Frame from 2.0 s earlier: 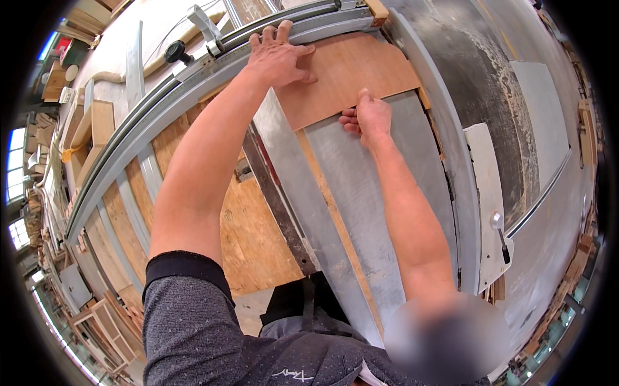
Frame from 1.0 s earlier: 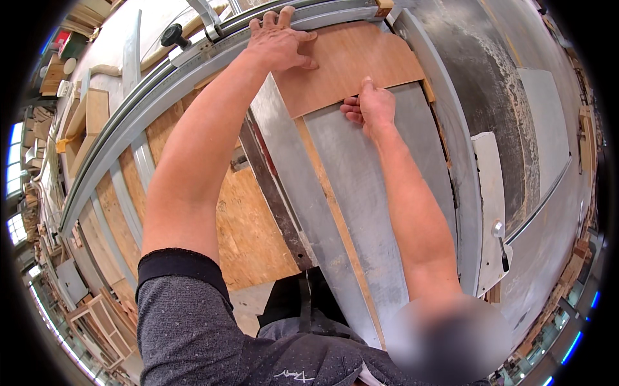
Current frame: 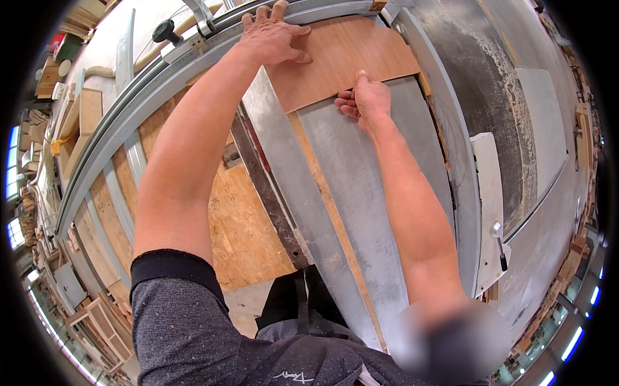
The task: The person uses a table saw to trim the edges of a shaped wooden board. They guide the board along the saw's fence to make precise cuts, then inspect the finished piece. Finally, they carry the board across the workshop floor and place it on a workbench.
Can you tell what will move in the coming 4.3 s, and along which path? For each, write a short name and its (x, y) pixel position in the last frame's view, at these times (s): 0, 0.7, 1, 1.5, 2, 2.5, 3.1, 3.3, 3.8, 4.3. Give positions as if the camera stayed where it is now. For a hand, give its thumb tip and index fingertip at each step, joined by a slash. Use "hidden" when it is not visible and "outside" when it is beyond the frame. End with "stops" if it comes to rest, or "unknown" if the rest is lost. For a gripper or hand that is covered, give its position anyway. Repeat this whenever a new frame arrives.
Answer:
shaped plywood board with edge strips: (341, 60) (340, 58) (339, 58) (335, 57) (332, 57) (331, 53) (326, 53) (328, 72) (466, 349) (458, 379)
saw sliding table with crosscut fence: (280, 166) (279, 166) (279, 165) (276, 166) (273, 166) (277, 161) (320, 192) stops
left hand: (304, 62)/(306, 28) (307, 61)/(304, 27) (307, 61)/(301, 27) (302, 59)/(296, 28) (296, 60)/(293, 28) (292, 57)/(289, 25) (280, 73)/(262, 50) (285, 112)/(269, 77) (466, 330)/(485, 289) outside/(486, 383)
right hand: (361, 71)/(347, 87) (359, 70)/(347, 87) (359, 69)/(346, 85) (355, 67)/(342, 83) (351, 65)/(340, 83) (348, 65)/(342, 77) (337, 54)/(344, 59) (345, 90)/(359, 97) outside outside/(469, 376)

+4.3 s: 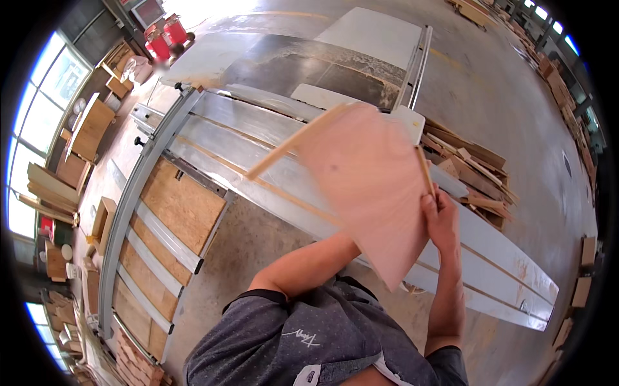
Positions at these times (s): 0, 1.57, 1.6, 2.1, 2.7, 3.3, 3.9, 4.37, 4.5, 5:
shaped plywood board with edge strips: (372, 183) (431, 234) (431, 234) (431, 238) (423, 249) (412, 253) (399, 280) (387, 336) (372, 344) (300, 351)
left hand: (403, 174)/(416, 165) (374, 199)/(383, 190) (373, 199)/(383, 190) (368, 206)/(375, 197) (368, 226)/(379, 209) (364, 226)/(374, 211) (340, 229)/(349, 240) (333, 278)/(335, 265) (325, 273)/(331, 259) (314, 243)/(328, 231)
right hand: (423, 197)/(427, 193) (484, 227)/(494, 245) (483, 227)/(494, 246) (479, 237)/(485, 251) (473, 252)/(478, 265) (459, 259)/(463, 272) (433, 280)/(440, 294) (408, 344)/(407, 351) (386, 355)/(384, 363) (303, 363)/(294, 370)

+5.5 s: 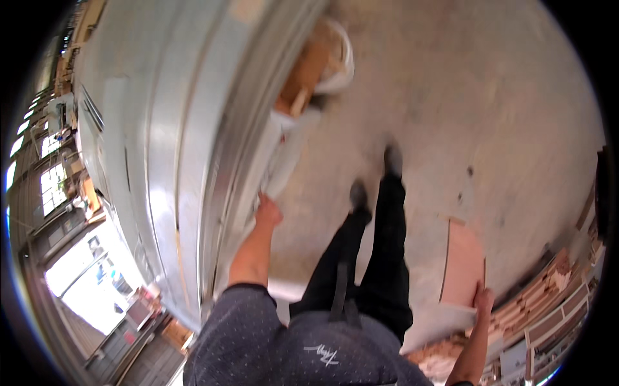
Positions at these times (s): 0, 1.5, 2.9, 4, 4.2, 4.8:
shaped plywood board with edge strips: (464, 263) (553, 135) hidden hidden hidden hidden
right hand: (479, 279)/(482, 294) (570, 156)/(569, 174) unknown

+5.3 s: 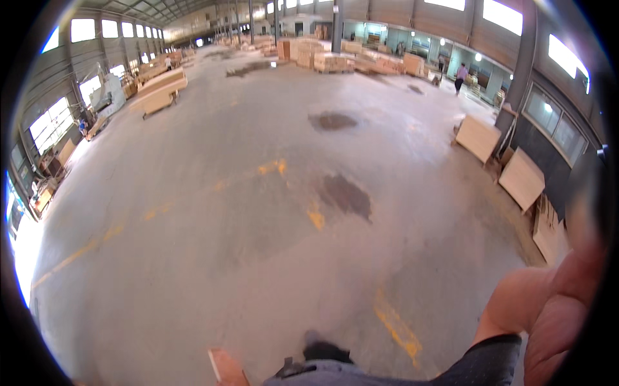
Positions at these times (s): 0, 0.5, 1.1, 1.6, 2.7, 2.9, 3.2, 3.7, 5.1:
right hand: (473, 247)/(495, 225) (334, 110)/(331, 99) (292, 61)/(288, 55) (284, 51)/(280, 47) (265, 91)/(268, 93) (274, 101)/(276, 103) (278, 102)/(280, 103) (261, 78)/(260, 79) (254, 73)/(254, 74)

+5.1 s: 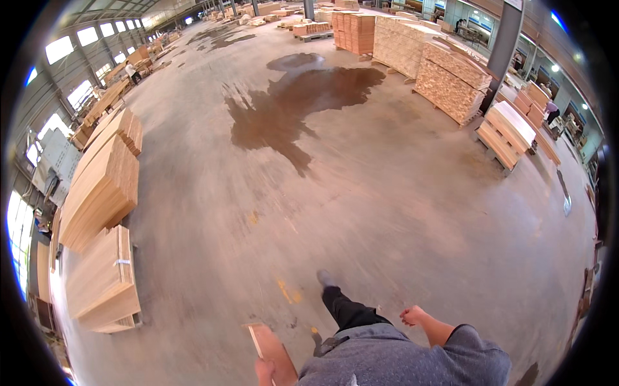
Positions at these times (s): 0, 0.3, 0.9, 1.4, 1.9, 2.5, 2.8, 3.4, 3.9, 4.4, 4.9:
shaped plywood board with edge strips: (274, 353) (237, 305) (195, 235) (179, 171) (175, 144) (170, 115) (167, 115) (160, 82) (161, 70) stops
metal vernier caliper: hidden hidden hidden hidden hidden hidden hidden hidden (162, 70) (162, 68) (169, 59)
left hand: (271, 360)/(264, 362) (239, 315)/(235, 319) (192, 241)/(189, 244) (176, 172)/(175, 178) (173, 144)/(172, 148) (169, 115)/(168, 118) (166, 114)/(165, 118) (159, 82)/(158, 83) (161, 70)/(162, 70) stops
right hand: (404, 315)/(399, 318) (347, 245)/(348, 244) (262, 170)/(266, 173) (234, 121)/(233, 122) (218, 100)/(219, 100) (206, 83)/(206, 83) (199, 79)/(199, 79) (180, 72)/(181, 74) (164, 68)/(164, 70) (163, 66)/(164, 68) (170, 58)/(171, 59)

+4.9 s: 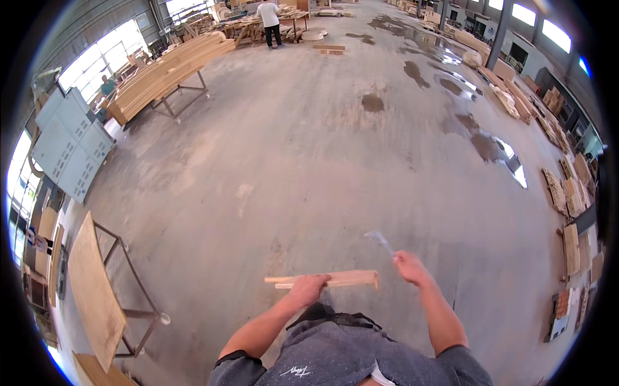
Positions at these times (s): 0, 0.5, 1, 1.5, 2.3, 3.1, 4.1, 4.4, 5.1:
shaped plywood board with edge strips: (327, 280) (289, 199) (289, 164) (308, 92) (314, 65) (329, 49) (335, 33) (332, 19) (332, 4)
metal vernier caliper: (386, 246) (392, 144) (373, 116) (387, 114) (375, 68) (374, 43) (364, 24) (362, 25) (351, 12)
left hand: (324, 286)/(328, 278) (283, 203)/(278, 203) (286, 165)/(282, 168) (306, 93)/(302, 95) (313, 64)/(309, 65) (327, 48)/(325, 50) (334, 32)/(333, 34) (331, 19)/(330, 20) (332, 4)/(331, 4)
right hand: (396, 258)/(395, 260) (389, 146)/(391, 151) (372, 115)/(377, 121) (384, 113)/(387, 118) (375, 67)/(377, 71) (373, 44)/(374, 45) (363, 24)/(365, 26) (362, 25)/(364, 26) (350, 12)/(352, 13)

